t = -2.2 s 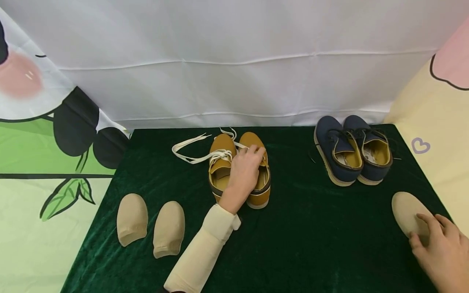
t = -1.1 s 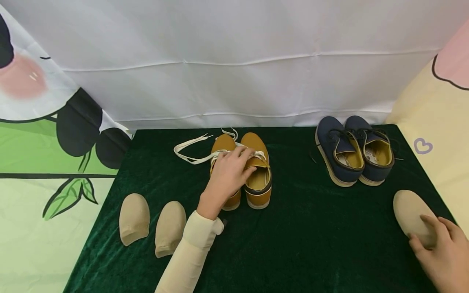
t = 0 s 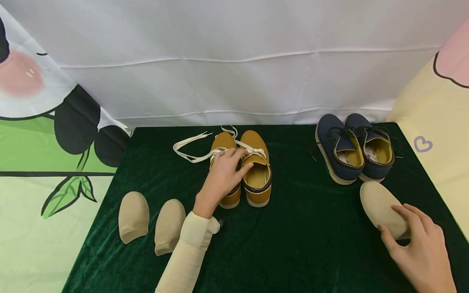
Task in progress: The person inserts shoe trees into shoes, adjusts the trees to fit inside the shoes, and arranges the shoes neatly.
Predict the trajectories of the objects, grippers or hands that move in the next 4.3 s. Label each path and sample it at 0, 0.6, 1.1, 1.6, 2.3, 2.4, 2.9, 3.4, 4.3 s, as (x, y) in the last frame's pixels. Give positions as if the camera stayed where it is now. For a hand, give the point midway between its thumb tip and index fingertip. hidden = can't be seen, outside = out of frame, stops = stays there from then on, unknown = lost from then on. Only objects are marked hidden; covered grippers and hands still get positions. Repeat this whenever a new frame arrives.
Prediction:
beige shoe tree: (383, 208) (353, 198) (332, 190) (312, 187) (285, 185) (282, 185) (272, 184) (265, 182) (257, 177)
right hand: (381, 217) (350, 205) (329, 198) (311, 192) (284, 189) (281, 188) (269, 185) (260, 183) (252, 172)

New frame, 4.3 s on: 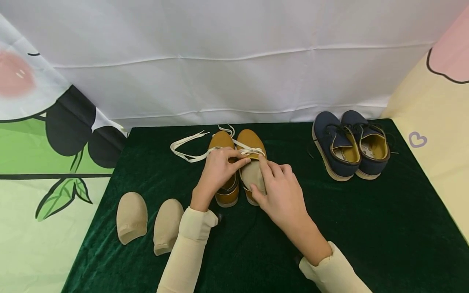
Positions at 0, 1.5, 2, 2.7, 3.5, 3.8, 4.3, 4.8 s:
right hand: (249, 170) (243, 162) (252, 169) (250, 172) (257, 165) (254, 165) stops

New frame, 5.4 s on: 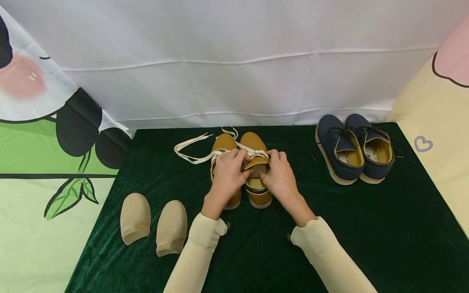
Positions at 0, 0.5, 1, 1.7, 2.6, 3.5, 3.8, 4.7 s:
left hand: (244, 166) (242, 166) (242, 165) (243, 165) (244, 165) (240, 171) (237, 175) (205, 196)
right hand: (257, 164) (257, 164) (258, 162) (255, 161) (256, 161) (262, 166) (264, 167) (311, 154)

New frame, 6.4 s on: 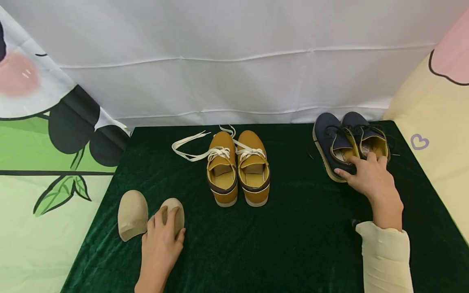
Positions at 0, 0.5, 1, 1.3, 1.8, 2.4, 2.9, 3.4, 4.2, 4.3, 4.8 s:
beige shoe tree: (173, 213) (173, 213) (173, 213) (173, 213) (173, 214) (173, 215) (172, 215) (172, 216) (173, 212) (175, 211) (184, 204)
pair of navy blue shoes: (352, 146) (350, 146) (344, 144) (337, 142) (321, 142) (299, 147) (296, 150) stops
right hand: (333, 163) (330, 161) (324, 158) (318, 157) (304, 159) (284, 165) (280, 168) (280, 171) (283, 162) (284, 160) (292, 154)

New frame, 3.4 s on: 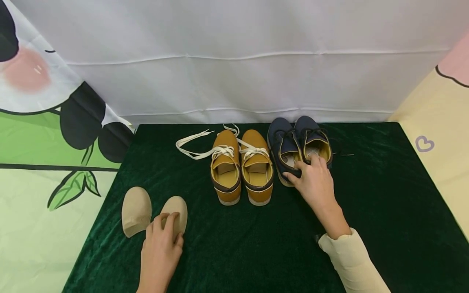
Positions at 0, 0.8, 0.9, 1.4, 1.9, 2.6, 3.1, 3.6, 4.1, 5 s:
beige shoe tree: (175, 213) (177, 210) (179, 208) (188, 201) (201, 195) (229, 184) (252, 180) (266, 176) (277, 175) (286, 169)
left hand: (173, 223) (175, 219) (175, 217) (185, 210) (195, 205) (225, 197) (247, 192) (263, 188) (274, 186) (284, 178)
right hand: (283, 170) (287, 161) (288, 160) (296, 154) (293, 151) (291, 148) (290, 147) (285, 149) (284, 149) (285, 140)

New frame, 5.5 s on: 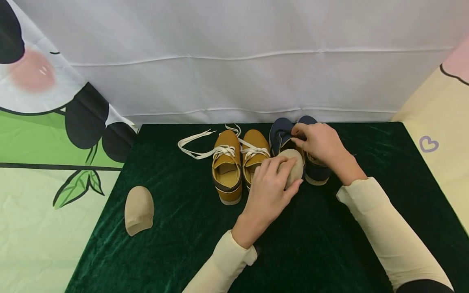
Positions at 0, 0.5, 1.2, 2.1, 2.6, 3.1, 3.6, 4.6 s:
beige shoe tree: (292, 166) (295, 163) (296, 159) (295, 158) (294, 155) stops
left hand: (292, 170) (294, 166) (297, 158) (287, 153) (286, 152) (285, 150) (285, 149) (284, 146)

